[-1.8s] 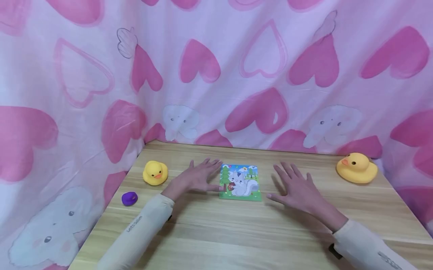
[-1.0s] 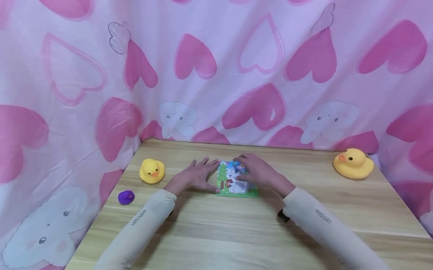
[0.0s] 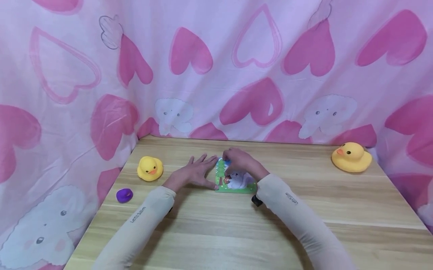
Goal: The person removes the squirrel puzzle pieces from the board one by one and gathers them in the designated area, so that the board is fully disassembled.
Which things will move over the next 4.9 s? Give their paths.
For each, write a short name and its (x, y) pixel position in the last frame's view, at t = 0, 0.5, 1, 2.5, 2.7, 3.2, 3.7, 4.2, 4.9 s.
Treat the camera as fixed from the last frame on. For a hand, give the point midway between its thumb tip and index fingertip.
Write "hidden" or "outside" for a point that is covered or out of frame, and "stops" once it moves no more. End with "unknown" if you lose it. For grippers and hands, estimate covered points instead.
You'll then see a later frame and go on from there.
puzzle piece with treetop and cloud: (223, 164) (223, 164) (224, 163) (245, 159) (253, 159) (262, 163) stops
right hand: (225, 168) (225, 169) (224, 167) (246, 158) (255, 159) (264, 164) (257, 162) (239, 165) (235, 168)

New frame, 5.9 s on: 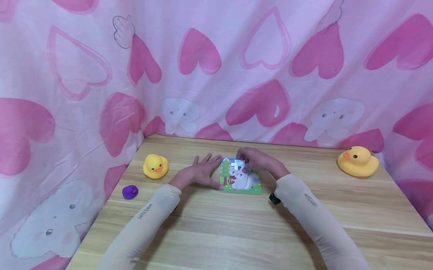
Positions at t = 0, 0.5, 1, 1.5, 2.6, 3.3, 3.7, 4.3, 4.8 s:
puzzle piece with blue sky and ear tips: (237, 164) (241, 161) (267, 160) (279, 165) hidden hidden hidden hidden hidden
right hand: (240, 167) (242, 164) (269, 161) (282, 167) (252, 167) (252, 169) (251, 168) stops

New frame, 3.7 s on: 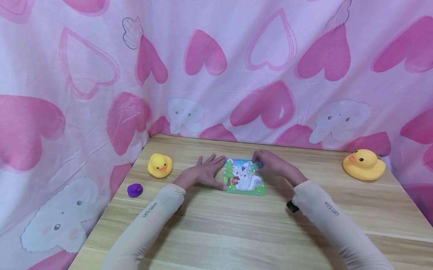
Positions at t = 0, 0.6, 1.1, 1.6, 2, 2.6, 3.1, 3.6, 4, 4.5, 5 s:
puzzle piece with sky and small trees: (255, 166) (254, 165) (253, 164) (274, 163) (298, 168) (301, 170) stops
right hand: (255, 169) (256, 168) (257, 167) (279, 164) (301, 170) (303, 171) (276, 165) (246, 172) (237, 178) (234, 176) (233, 176)

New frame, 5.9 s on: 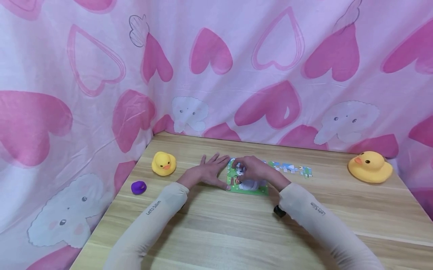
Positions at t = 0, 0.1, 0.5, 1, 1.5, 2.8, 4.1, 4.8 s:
puzzle piece with tree and squirrel face: (237, 171) (239, 170) (254, 170) (277, 174) (277, 180) hidden hidden hidden
right hand: (236, 175) (237, 174) (254, 173) (277, 178) (277, 182) (249, 178) stops

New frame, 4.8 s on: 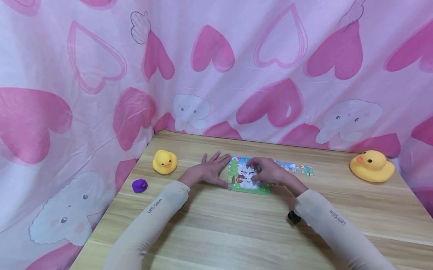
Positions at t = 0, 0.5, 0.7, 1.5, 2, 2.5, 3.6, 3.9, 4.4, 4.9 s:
puzzle piece with white squirrel body: (247, 173) (254, 170) (262, 172) (295, 182) (295, 183) (294, 183) hidden hidden hidden hidden
right hand: (250, 174) (256, 171) (264, 172) (297, 181) (296, 183) (291, 181) (261, 180) (260, 178) stops

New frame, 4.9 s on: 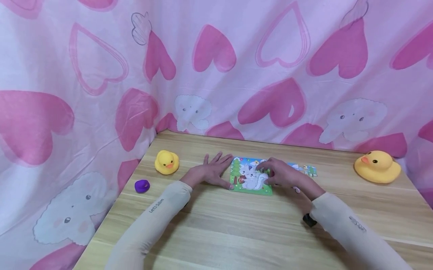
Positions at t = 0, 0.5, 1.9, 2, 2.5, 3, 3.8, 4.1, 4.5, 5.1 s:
puzzle piece with white squirrel tail: (262, 176) (262, 176) (311, 181) (313, 182) (314, 186) stops
right hand: (261, 177) (261, 176) (314, 182) (316, 183) (316, 187) (308, 182) (268, 174) (254, 176) (244, 180) (240, 185)

